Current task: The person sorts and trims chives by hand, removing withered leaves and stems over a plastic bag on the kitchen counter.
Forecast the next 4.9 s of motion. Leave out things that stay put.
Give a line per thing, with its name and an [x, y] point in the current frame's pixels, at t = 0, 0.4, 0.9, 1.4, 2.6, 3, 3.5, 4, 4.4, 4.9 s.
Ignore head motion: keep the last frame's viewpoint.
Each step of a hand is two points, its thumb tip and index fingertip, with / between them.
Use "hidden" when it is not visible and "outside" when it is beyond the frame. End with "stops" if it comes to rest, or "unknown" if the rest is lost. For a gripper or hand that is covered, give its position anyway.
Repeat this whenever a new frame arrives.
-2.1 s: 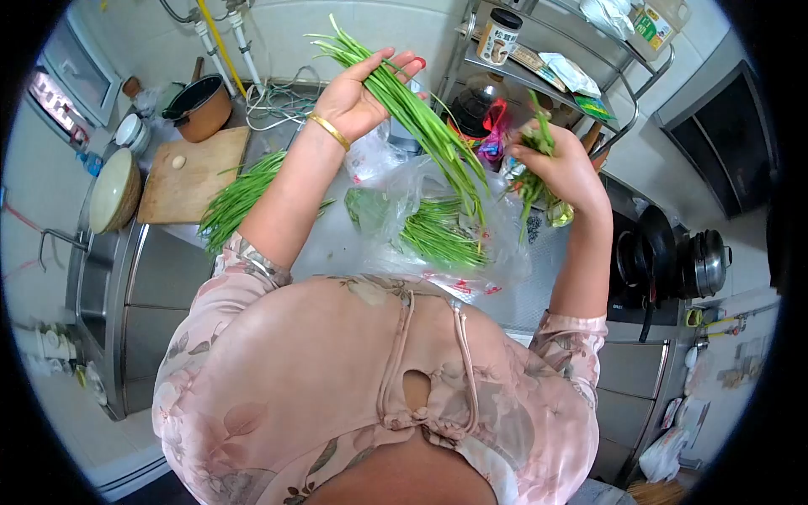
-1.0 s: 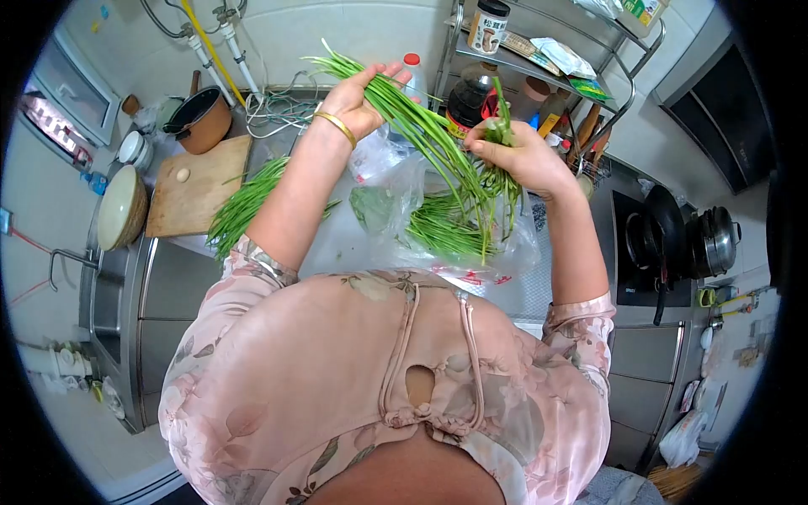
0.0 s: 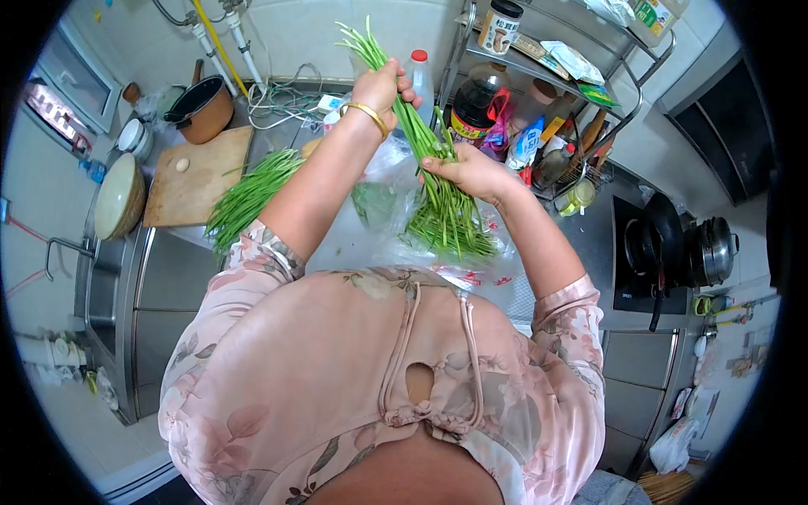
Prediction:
bunch of green chives: [409, 120] [415, 125] [379, 109] [385, 124] stops
handful of withered chive trimmings: [444, 174] [443, 196] [486, 161] [434, 149] [437, 159] stops
left hand: [393, 61]/[401, 72] [403, 77]/[398, 80] [374, 42]/[370, 55] [396, 54]/[404, 63] [382, 83]/[400, 73] [384, 81]/[398, 80] [379, 79]/[389, 81] [381, 79]/[393, 80] [384, 82]/[398, 84] [386, 82]/[395, 89]
right hand: [423, 165]/[424, 175] [417, 181]/[440, 181] [469, 133]/[465, 134] [409, 122]/[411, 125] [418, 146]/[415, 131] [409, 140]/[411, 136] [426, 146]/[416, 139] [402, 147]/[406, 147] [405, 149]/[411, 148] [412, 136]/[413, 139]

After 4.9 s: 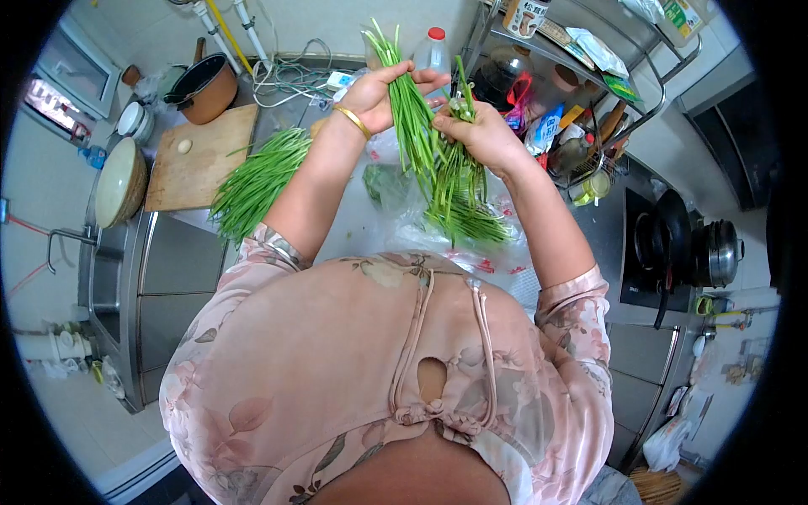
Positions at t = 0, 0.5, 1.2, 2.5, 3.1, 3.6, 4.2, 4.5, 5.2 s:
bunch of green chives: [409, 109] [401, 97] [390, 91] hidden hidden hidden hidden hidden hidden
handful of withered chive trimmings: [461, 145] [508, 176] [468, 174] [566, 268] [558, 300] [564, 268] [587, 190] [561, 144] [506, 126]
bunch of green chives: hidden hidden hidden hidden [458, 214] [472, 190] [429, 79] [439, 95] [450, 107]
left hand: [409, 62]/[419, 69] [384, 47]/[383, 52] [372, 41]/[381, 53] [423, 178]/[428, 169] [472, 250]/[476, 242] [486, 173]/[488, 164] [403, 1]/[400, 13] [433, 22]/[439, 18] [450, 31]/[470, 32]
right hand: [437, 122]/[437, 125] [493, 155]/[489, 158] [449, 161]/[444, 158] [567, 251]/[566, 251] [562, 283]/[560, 284] [563, 254]/[563, 252] [576, 177]/[581, 173] [551, 133]/[549, 119] [479, 107]/[477, 107]

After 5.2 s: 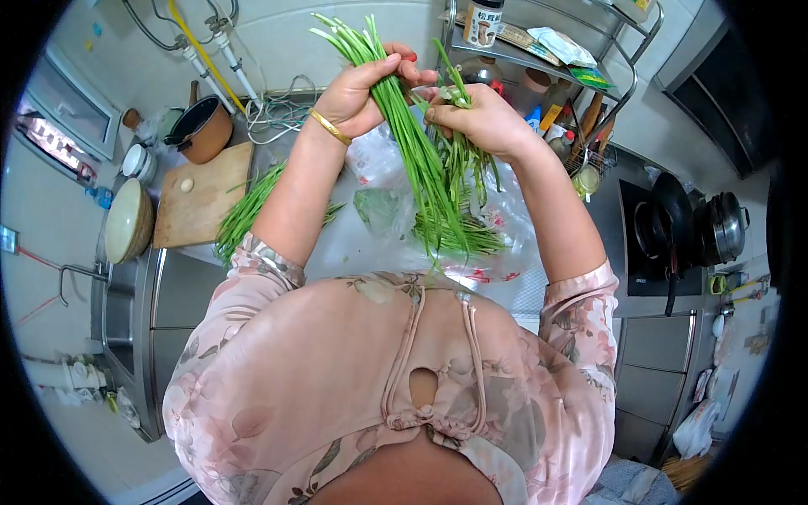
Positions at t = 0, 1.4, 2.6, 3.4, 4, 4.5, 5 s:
handful of withered chive trimmings: [461, 133] [463, 164] [446, 158] [524, 174] [480, 172] [492, 184] [476, 187]
bunch of green chives: [401, 124] [420, 129] [410, 129] [393, 130] [404, 116] [412, 123] [408, 128]
left hand: [391, 54]/[410, 52] [419, 58]/[433, 56] [416, 64]/[430, 67] [360, 37]/[364, 38] [364, 39]/[366, 45] [359, 55]/[361, 63] [353, 61]/[357, 70]
right hand: [431, 119]/[433, 119] [435, 160]/[441, 157] [419, 148]/[425, 139] [505, 156]/[500, 152] [455, 155]/[458, 136] [460, 173]/[467, 169] [450, 171]/[452, 178]

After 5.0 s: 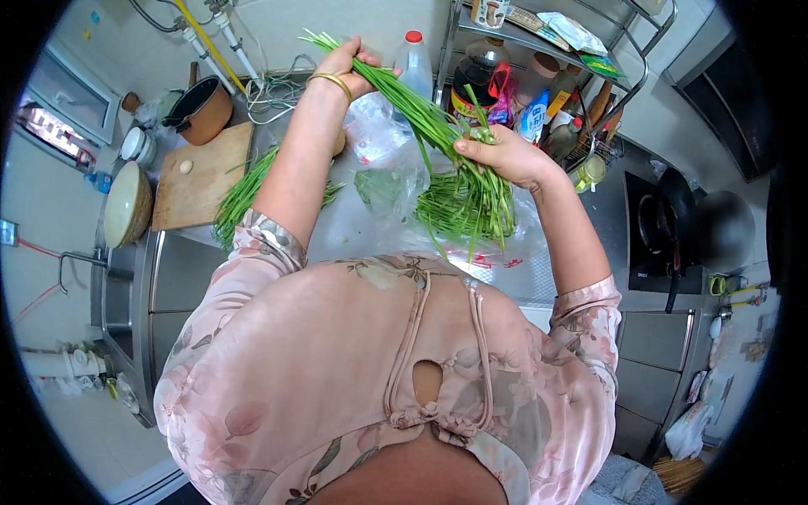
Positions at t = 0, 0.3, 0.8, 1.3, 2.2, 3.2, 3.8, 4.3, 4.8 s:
handful of withered chive trimmings: [481, 170] [469, 171] [451, 190] [512, 163] [470, 145] [464, 151] [463, 163] [467, 162] [505, 187]
bunch of green chives: [412, 107] [412, 107] [407, 119] [411, 114] [384, 124] [407, 116] [410, 111] [401, 116] [371, 108]
left hand: [356, 38]/[360, 47] [364, 39]/[368, 47] [379, 64]/[383, 71] [366, 53]/[369, 62] [372, 55]/[378, 63] [382, 48]/[393, 56] [382, 46]/[384, 55] [367, 59]/[377, 60] [321, 65]/[334, 63]
right hand: [455, 152]/[456, 159] [442, 147]/[442, 157] [425, 171]/[450, 169] [490, 140]/[495, 139] [447, 129]/[453, 126] [434, 132]/[438, 135] [436, 158]/[452, 135] [436, 132]/[436, 135] [481, 161]/[483, 165]

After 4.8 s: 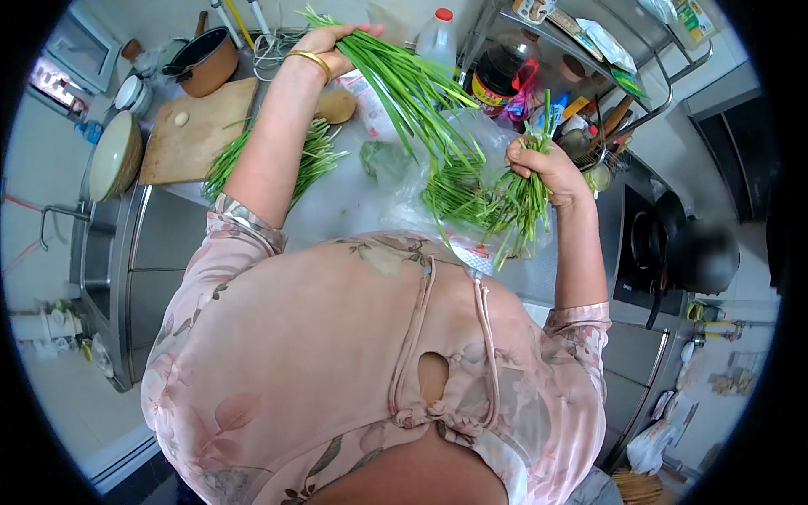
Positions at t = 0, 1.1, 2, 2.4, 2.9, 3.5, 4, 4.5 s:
handful of withered chive trimmings: [530, 183] [472, 149] [475, 130] [471, 130] [488, 140] [557, 167] [489, 137] [473, 127]
bunch of green chives: [398, 78] [411, 74] [415, 75] [419, 79] [419, 88] [423, 86] [420, 80] [417, 72]
left hand: [353, 25]/[366, 26] [368, 31]/[382, 32] [385, 37]/[394, 40] [398, 37]/[403, 39] [389, 35]/[387, 35] [379, 19]/[381, 22] [382, 14]/[388, 22] [390, 12]/[395, 19]
right hand: [511, 153]/[511, 158] [453, 126]/[455, 110] [471, 95]/[467, 95] [458, 104]/[456, 99] [482, 110]/[479, 110] [536, 152]/[550, 152] [470, 126]/[464, 116] [450, 108]/[455, 99]

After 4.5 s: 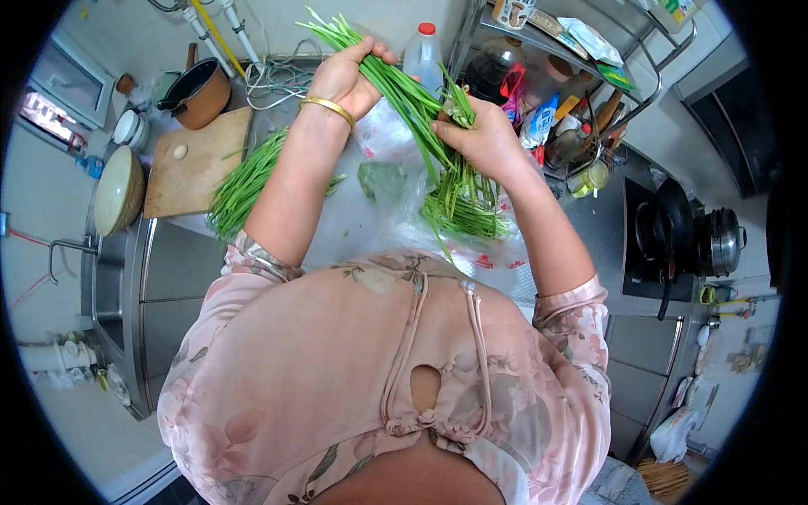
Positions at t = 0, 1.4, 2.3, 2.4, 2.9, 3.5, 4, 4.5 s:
handful of withered chive trimmings: [461, 145] [570, 189] [481, 154] [481, 154] [578, 170] [456, 147] [523, 133] [576, 209]
bunch of green chives: [401, 95] [403, 100] [401, 94] [400, 96] [393, 95] [385, 94] [376, 111] [292, 151]
left hand: [369, 37]/[375, 44] [355, 45]/[359, 50] [361, 39]/[362, 46] [360, 42]/[360, 49] [334, 63]/[338, 65] [343, 63]/[349, 64] [329, 77]/[333, 79] [266, 100]/[279, 93]
right hand: [436, 128]/[441, 119] [545, 170]/[542, 158] [461, 139]/[465, 125] [460, 135]/[463, 122] [576, 131]/[573, 126] [426, 128]/[435, 112] [504, 105]/[504, 108] [583, 180]/[586, 178]

